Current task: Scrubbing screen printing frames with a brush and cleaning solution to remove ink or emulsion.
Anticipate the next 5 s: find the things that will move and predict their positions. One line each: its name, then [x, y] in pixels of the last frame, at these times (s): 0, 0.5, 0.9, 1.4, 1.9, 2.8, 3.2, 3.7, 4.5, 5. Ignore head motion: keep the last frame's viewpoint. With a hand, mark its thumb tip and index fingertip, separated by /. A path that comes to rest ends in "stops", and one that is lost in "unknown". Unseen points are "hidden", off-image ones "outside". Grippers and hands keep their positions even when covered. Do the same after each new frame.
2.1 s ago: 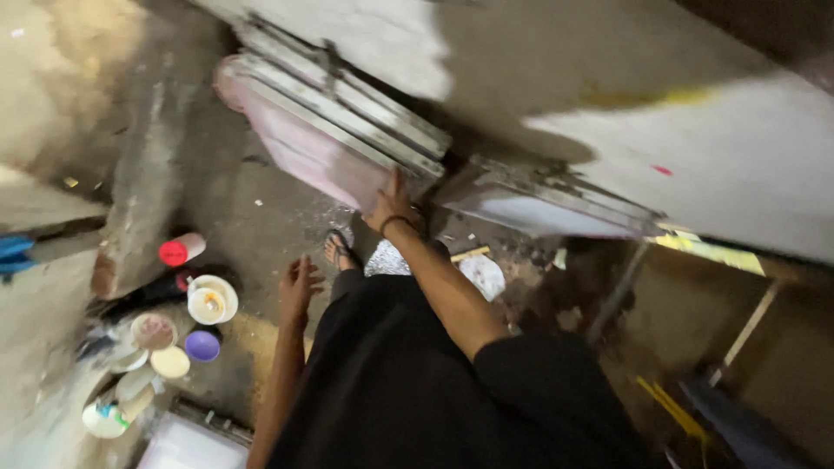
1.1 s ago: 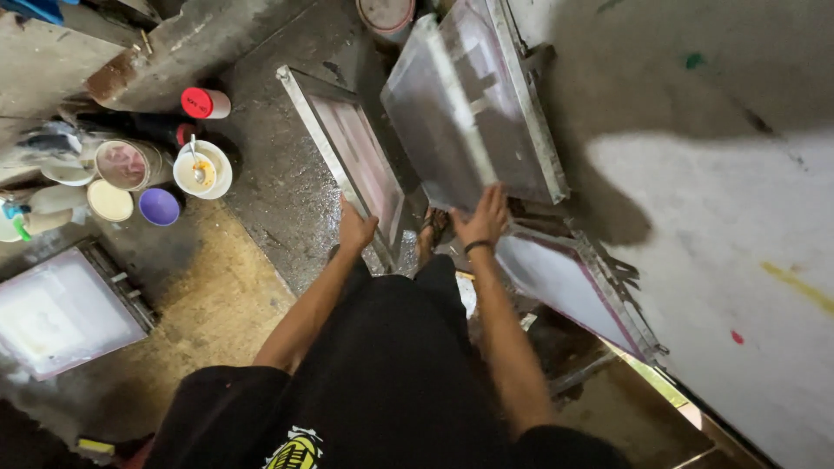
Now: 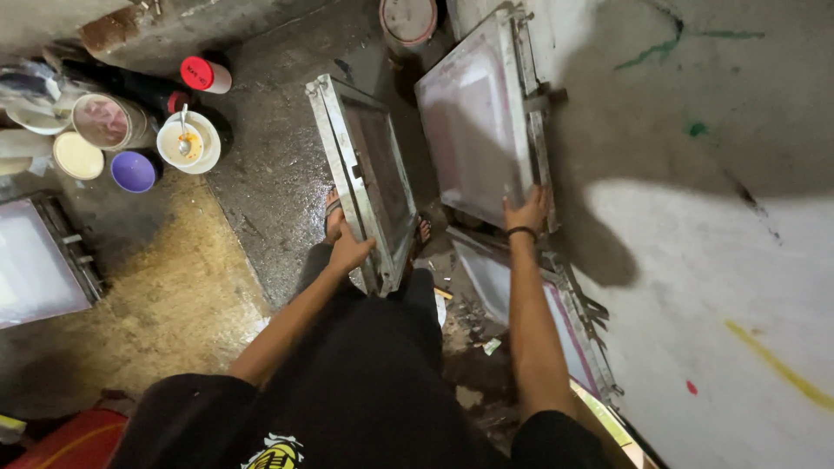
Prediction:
metal screen frame with pink-stained mesh: [347, 182] [339, 181] [369, 175] [421, 143] [440, 146] [430, 155] [430, 155] [430, 155] hidden hidden
metal screen frame with dark grey mesh: [374, 176] [362, 176] [394, 171] [453, 150] [492, 148] [512, 140] [512, 140] hidden hidden hidden
metal screen frame with pale purple mesh: [474, 128] [404, 147] [449, 132] [520, 145] [520, 145] [520, 145] [520, 145] hidden hidden hidden
pink-edged screen frame with white mesh: [515, 300] [515, 300] [515, 300] [515, 300] [517, 306] [508, 311] [463, 294] [311, 258] [22, 370] outside
left hand: [378, 240]/[345, 219] [380, 236]/[341, 223] [418, 223]/[372, 211] [488, 195]/[442, 177] [498, 196]/[454, 168] [244, 330]/[213, 336] [258, 367]/[248, 382] [154, 401]/[177, 387] outside outside
right hand: [503, 198]/[537, 183] [398, 222]/[414, 206] [467, 209]/[482, 200] [547, 275]/[569, 271] [534, 322]/[554, 326] [517, 333]/[524, 324] [443, 338]/[457, 315] [289, 322]/[268, 291] outside outside

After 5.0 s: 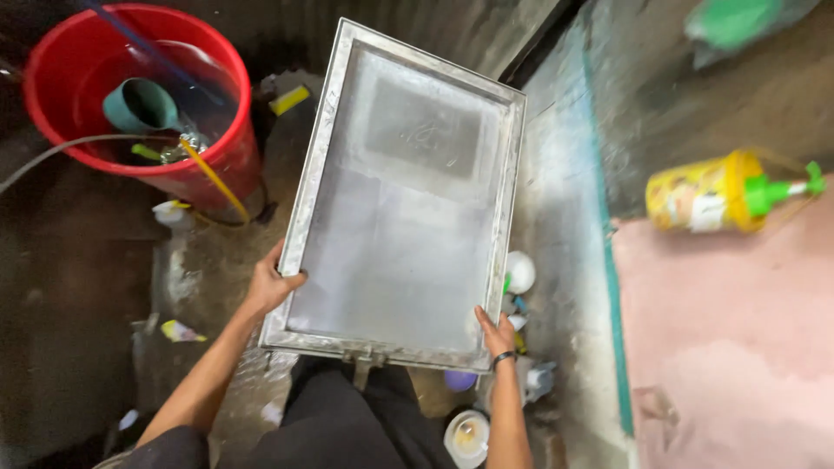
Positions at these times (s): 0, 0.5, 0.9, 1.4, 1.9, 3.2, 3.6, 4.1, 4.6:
pink-edged screen frame with white mesh: [401, 202] [448, 153] [441, 202] [408, 217] [383, 214] [413, 179] [418, 208] stops
left hand: [305, 278]/[289, 245] [360, 237]/[335, 224] [374, 263]/[342, 275] [356, 254]/[341, 268] [346, 235]/[334, 230] [365, 226]/[354, 226] [376, 241]/[363, 241] stops
right hand: [473, 308]/[486, 308] [518, 262]/[529, 266] [516, 279]/[526, 284] [468, 284]/[477, 288] [444, 230]/[451, 233] [467, 247]/[468, 237] [464, 261]/[469, 259] [460, 261]/[467, 258] [507, 280]/[516, 280]

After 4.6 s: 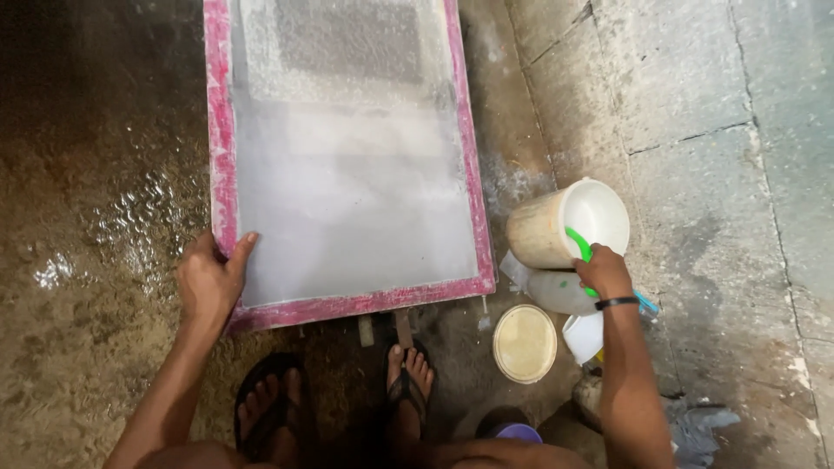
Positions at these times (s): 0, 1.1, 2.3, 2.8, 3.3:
pink-edged screen frame with white mesh: [347, 137] [351, 157] [341, 149] stops
green long-handled scrub brush: [581, 248] [578, 250] [511, 207] [621, 244] [589, 260]
left hand: [254, 244]/[224, 251] [238, 254]/[218, 240] [227, 296]/[220, 280] [219, 301]/[215, 284] [136, 307]/[131, 281]
right hand: [572, 264]/[586, 259] [638, 298]/[628, 274] [562, 269]/[570, 233] [672, 276]/[660, 271] [615, 321]/[620, 310]

